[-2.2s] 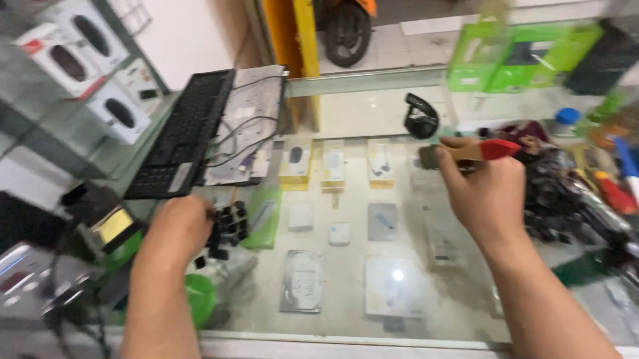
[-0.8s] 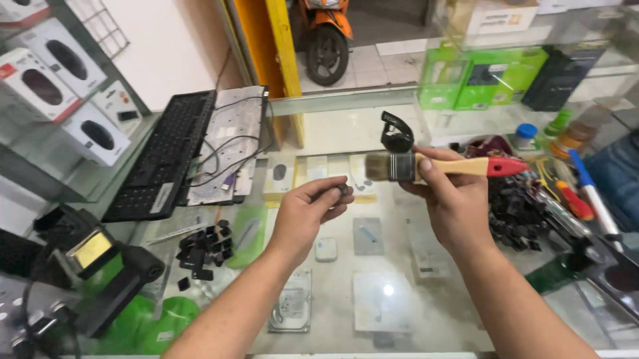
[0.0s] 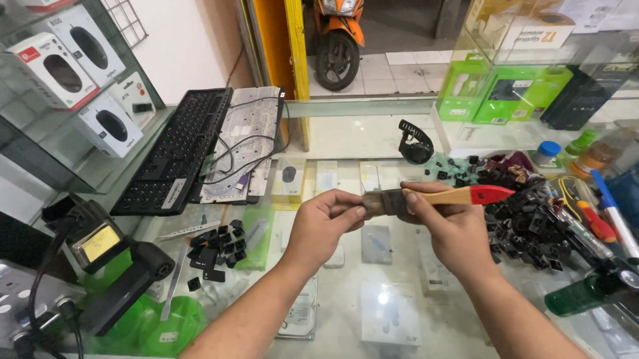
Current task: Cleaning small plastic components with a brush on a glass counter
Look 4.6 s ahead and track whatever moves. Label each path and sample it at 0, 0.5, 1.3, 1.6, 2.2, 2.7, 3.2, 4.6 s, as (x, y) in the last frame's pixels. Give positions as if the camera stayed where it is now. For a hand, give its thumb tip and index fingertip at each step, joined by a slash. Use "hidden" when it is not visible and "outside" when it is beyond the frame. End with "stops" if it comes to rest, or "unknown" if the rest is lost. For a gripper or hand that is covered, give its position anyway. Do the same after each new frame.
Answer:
wooden paintbrush with red-tipped handle: (437, 198) (434, 204) (431, 226) (436, 224) (463, 194) (453, 193) (448, 220) (459, 215)
right hand: (407, 195)/(405, 185) (401, 201)/(397, 191) (394, 220)/(390, 207) (402, 216)/(399, 206) (431, 186)/(426, 177) (424, 186)/(420, 182) (412, 217)/(408, 202) (418, 209)/(415, 193)

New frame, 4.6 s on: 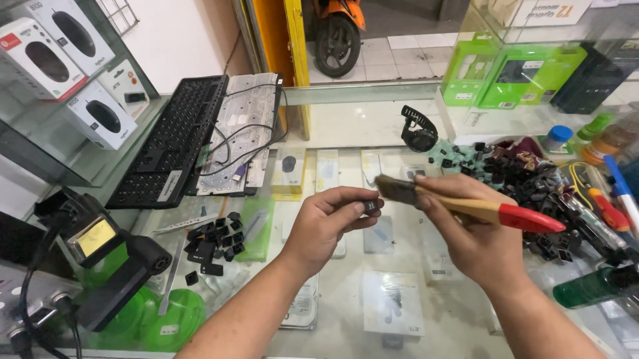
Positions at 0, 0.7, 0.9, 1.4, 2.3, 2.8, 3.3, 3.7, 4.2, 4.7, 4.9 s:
wooden paintbrush with red-tipped handle: (465, 205) (468, 186) (462, 187) (473, 188) (459, 200) (450, 204) (449, 201) (467, 183) (609, 166) (617, 163) (609, 162)
small black keycap: (370, 206) (371, 204) (373, 205) (368, 205) (369, 202) (361, 200) (364, 199) (357, 184) hidden hidden hidden
left hand: (363, 206)/(374, 196) (362, 204)/(354, 185) (363, 204)/(353, 187) (363, 207)/(368, 178) (366, 204)/(361, 185) (362, 201)/(360, 186) (364, 199)/(359, 189) (356, 192)/(355, 176) (306, 232)/(326, 221) (478, 234)/(490, 239) (465, 221)/(497, 200)
right hand: (422, 199)/(417, 183) (430, 183)/(424, 176) (423, 185)/(418, 178) (434, 182)/(429, 171) (420, 189)/(420, 179) (408, 199)/(409, 187) (406, 193)/(407, 181) (432, 176)/(434, 167) (569, 139)/(569, 128) (577, 136)/(584, 125) (570, 138)/(575, 127)

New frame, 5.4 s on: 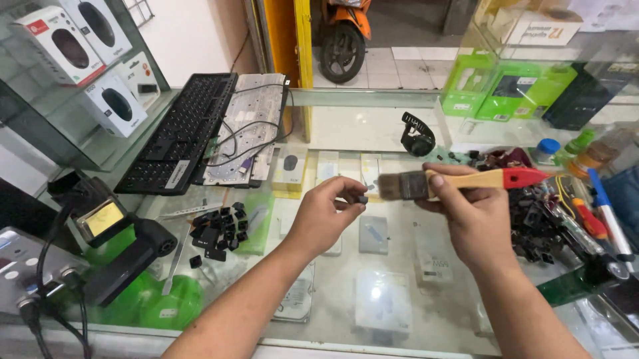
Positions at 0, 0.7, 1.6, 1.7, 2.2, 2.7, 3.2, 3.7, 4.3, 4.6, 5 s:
wooden paintbrush with red-tipped handle: (463, 182) (447, 194) (454, 189) (440, 193) (461, 193) (443, 196) (439, 195) (459, 191) (464, 188) (450, 189) (449, 192)
left hand: (362, 210)/(363, 189) (360, 212)/(352, 190) (371, 215)/(365, 201) (377, 216)/(367, 205) (373, 215)/(362, 204) (354, 206)/(353, 192) (358, 203)/(361, 193) (357, 203)/(361, 194) (359, 206)/(367, 196) (357, 206)/(349, 188) (359, 209)/(349, 189)
right hand: (434, 175)/(430, 165) (409, 184)/(410, 173) (424, 183)/(420, 174) (412, 191)/(408, 182) (421, 187)/(419, 176) (403, 194)/(402, 181) (405, 188)/(401, 179) (423, 185)/(418, 172) (434, 180)/(428, 169) (419, 184)/(417, 177) (423, 187)/(419, 176)

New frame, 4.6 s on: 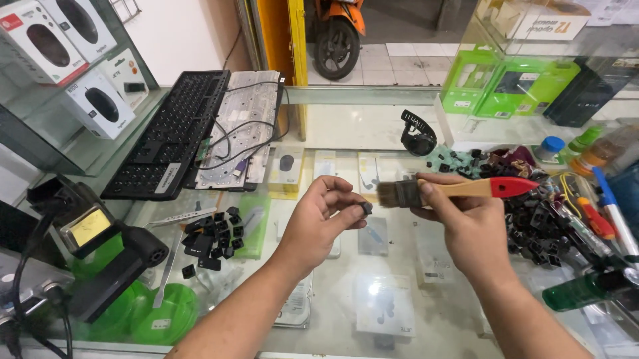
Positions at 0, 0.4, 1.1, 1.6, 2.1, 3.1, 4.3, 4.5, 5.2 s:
wooden paintbrush with red-tipped handle: (457, 190) (457, 195) (460, 195) (448, 193) (463, 192) (443, 194) (456, 192) (444, 200) (447, 196)
small black keycap: (366, 207) (365, 210) (362, 209) (365, 207) (365, 208) (360, 210) (362, 208) (358, 208) (354, 200)
left hand: (359, 210)/(350, 190) (361, 212)/(350, 192) (358, 211)/(363, 181) (360, 210)/(351, 187) (360, 216)/(354, 193) (359, 213)/(359, 196) (356, 209)/(360, 196) (360, 209)/(361, 196) (348, 203)/(353, 190)

